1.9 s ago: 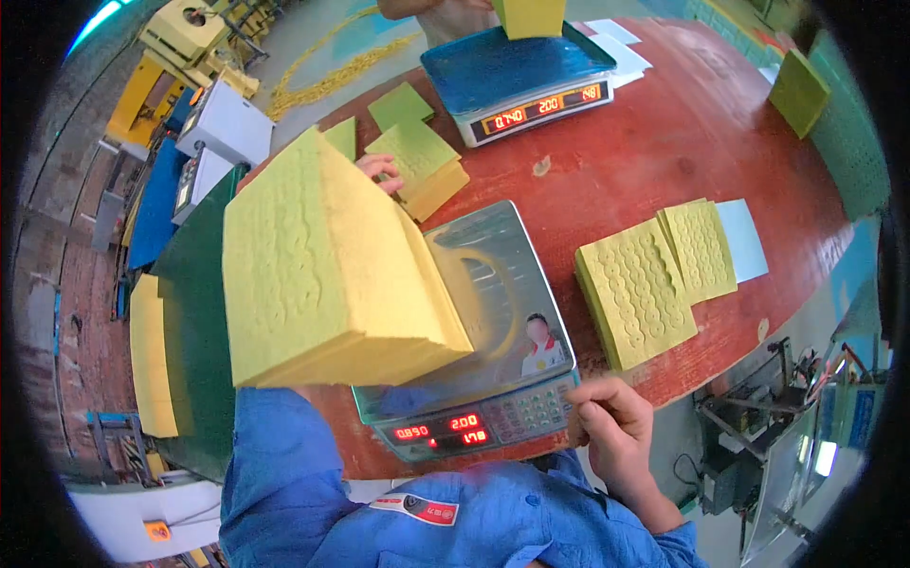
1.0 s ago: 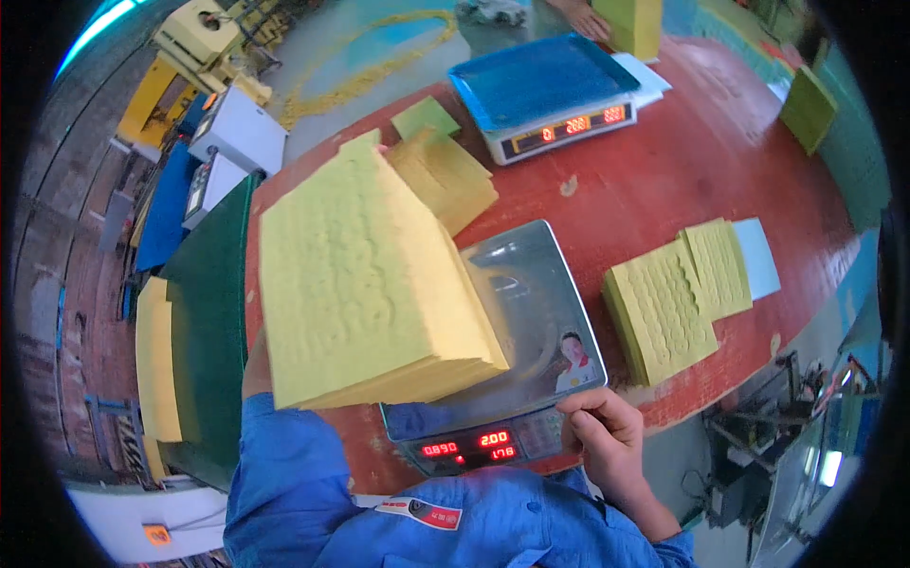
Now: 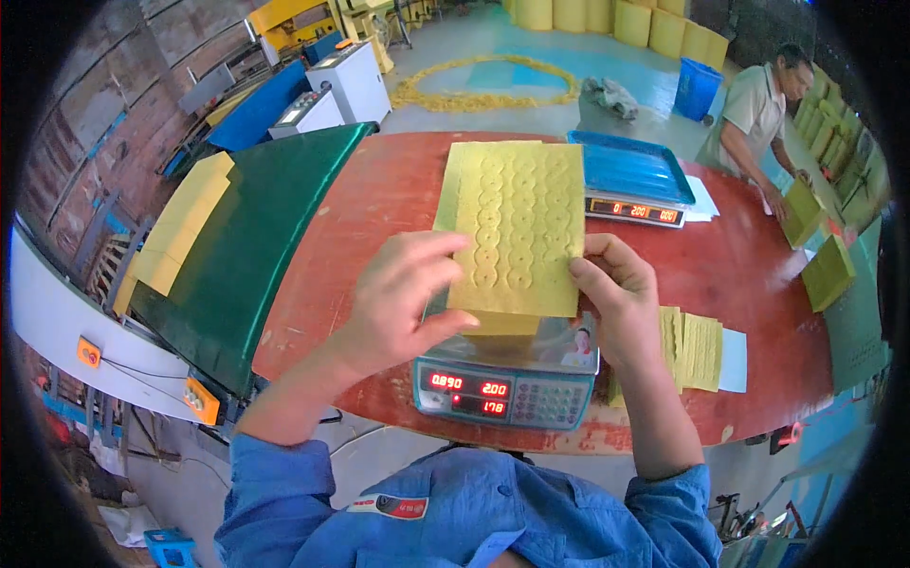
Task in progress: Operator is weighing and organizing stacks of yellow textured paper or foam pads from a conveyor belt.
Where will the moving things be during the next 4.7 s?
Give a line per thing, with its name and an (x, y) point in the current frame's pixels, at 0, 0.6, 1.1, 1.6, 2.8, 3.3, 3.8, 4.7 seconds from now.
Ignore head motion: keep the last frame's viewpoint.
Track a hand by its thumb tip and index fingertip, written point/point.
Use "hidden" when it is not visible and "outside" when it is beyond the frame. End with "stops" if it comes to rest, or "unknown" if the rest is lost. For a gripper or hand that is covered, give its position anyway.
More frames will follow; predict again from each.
tall stack of yellow embossed paper: (498, 291) (498, 291) (498, 291) (498, 291) (498, 291) (498, 291) (498, 237) (487, 273)
thin sheaf of yellow embossed paper: (519, 230) (500, 153) (503, 185) (505, 188) hidden hidden hidden hidden
left hand: (461, 299)/(460, 283) (441, 154)/(443, 176) (452, 181)/(448, 201) (455, 187)/(447, 209) (351, 241)/(355, 254) (373, 238)/(380, 253) (461, 161)/(476, 170) (442, 201)/(466, 209)
right hand: (579, 260)/(567, 253) (551, 165)/(547, 163) (550, 197)/(557, 175) (555, 203)/(560, 180) (596, 251)/(584, 237) (590, 267)/(578, 256) (544, 213)/(530, 209) (506, 378)/(497, 369)

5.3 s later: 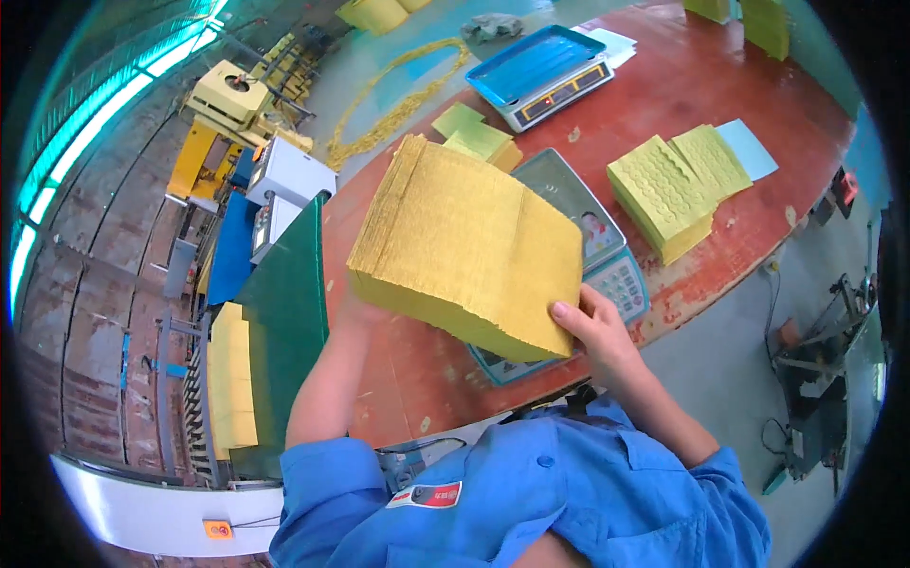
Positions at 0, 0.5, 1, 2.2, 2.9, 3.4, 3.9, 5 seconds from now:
tall stack of yellow embossed paper: (469, 248) (500, 236) (711, 95) (795, 20) (776, 5) outside outside hidden
left hand: (390, 253)/(403, 231) (423, 229)/(442, 207) unknown
right hand: (553, 305)/(543, 295) (583, 285)/(580, 269) (746, 160)/(719, 153) (769, 132)/(763, 105) (747, 74)/(744, 55) (758, 90)/(751, 87) (544, 397)/(532, 401) (354, 499)/(341, 496)

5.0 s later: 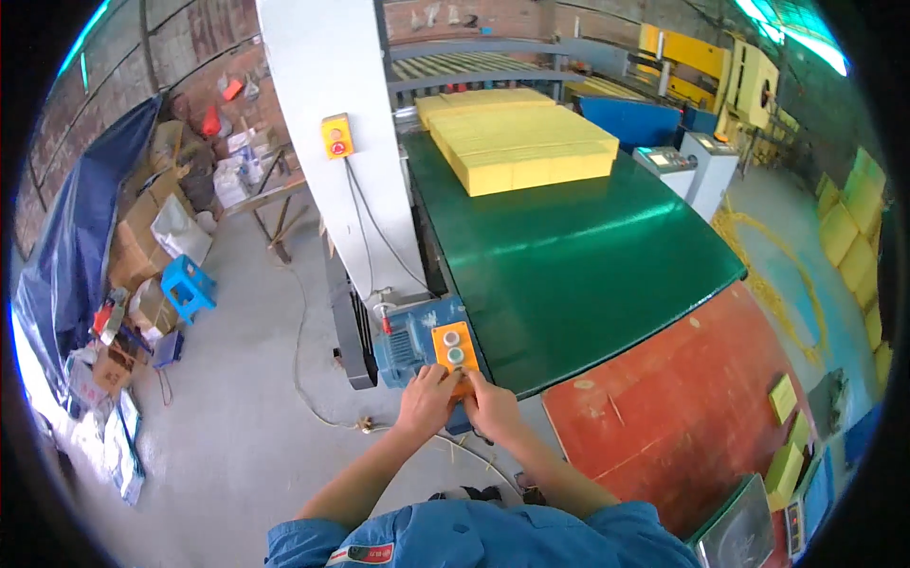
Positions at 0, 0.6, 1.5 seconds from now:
right hand: (467, 393)/(466, 373) (515, 437)/(519, 428) (480, 470)/(481, 468)

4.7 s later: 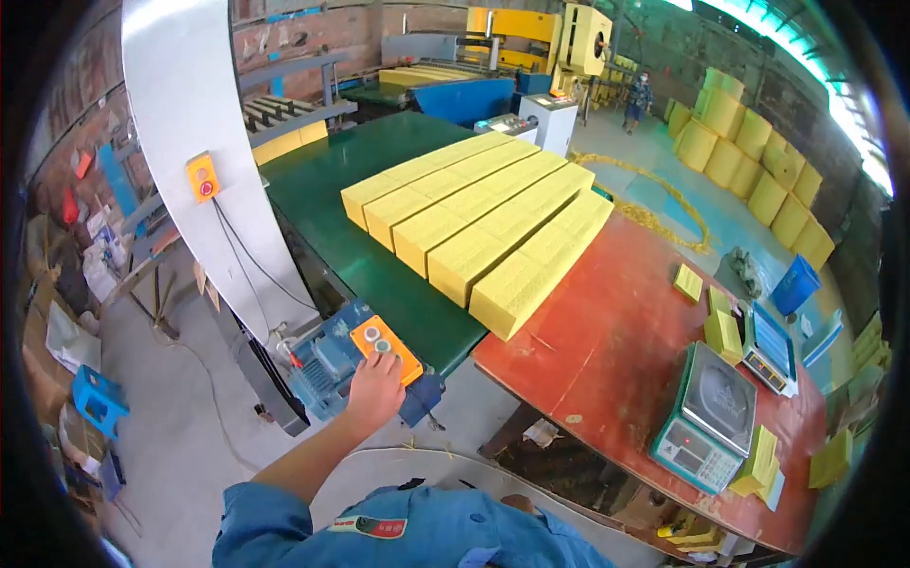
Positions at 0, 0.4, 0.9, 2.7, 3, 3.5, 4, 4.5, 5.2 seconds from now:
block of yellow embossed paper: (506, 300) (506, 300) (565, 314) (684, 413) (747, 403) (734, 391) stops
block of yellow embossed paper: (542, 264) (542, 264) (542, 264) (542, 264) (542, 264) (542, 264) (542, 264) (561, 277) (582, 310)
left hand: (403, 386)/(405, 362) (402, 391)/(402, 368) (541, 315)/(543, 296) (649, 401)/(654, 378) (713, 413)/(716, 394) (697, 389)/(700, 392) (635, 322)/(636, 315) (567, 287)/(560, 265) (577, 306)/(577, 292)
right hand: (503, 501)/(507, 493) (491, 484)/(493, 480) (558, 371)/(556, 363) (672, 450)/(675, 436) (757, 432)/(763, 420) (740, 410)/(747, 393) (663, 351)/(666, 330) (576, 265)/(579, 255) (592, 283)/(590, 280)

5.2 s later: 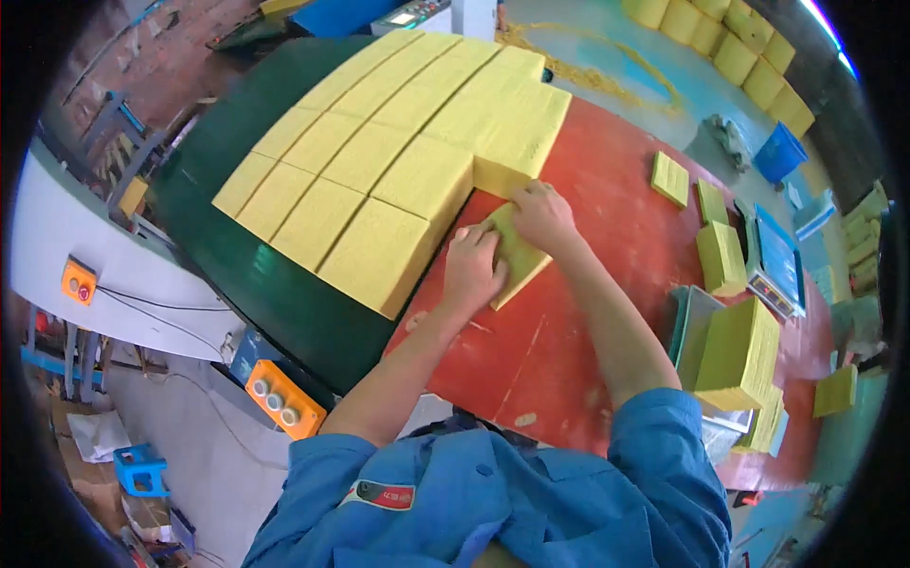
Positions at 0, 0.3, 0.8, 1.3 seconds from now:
block of yellow embossed paper: (512, 253) (580, 360) (558, 402) (563, 414)
left hand: (498, 256)/(494, 234) (546, 348)/(575, 338) (548, 414)/(558, 389) (530, 425)/(531, 412)
right hand: (520, 209)/(517, 203) (609, 341)/(622, 341) (577, 430)/(594, 416) (583, 445)/(597, 424)

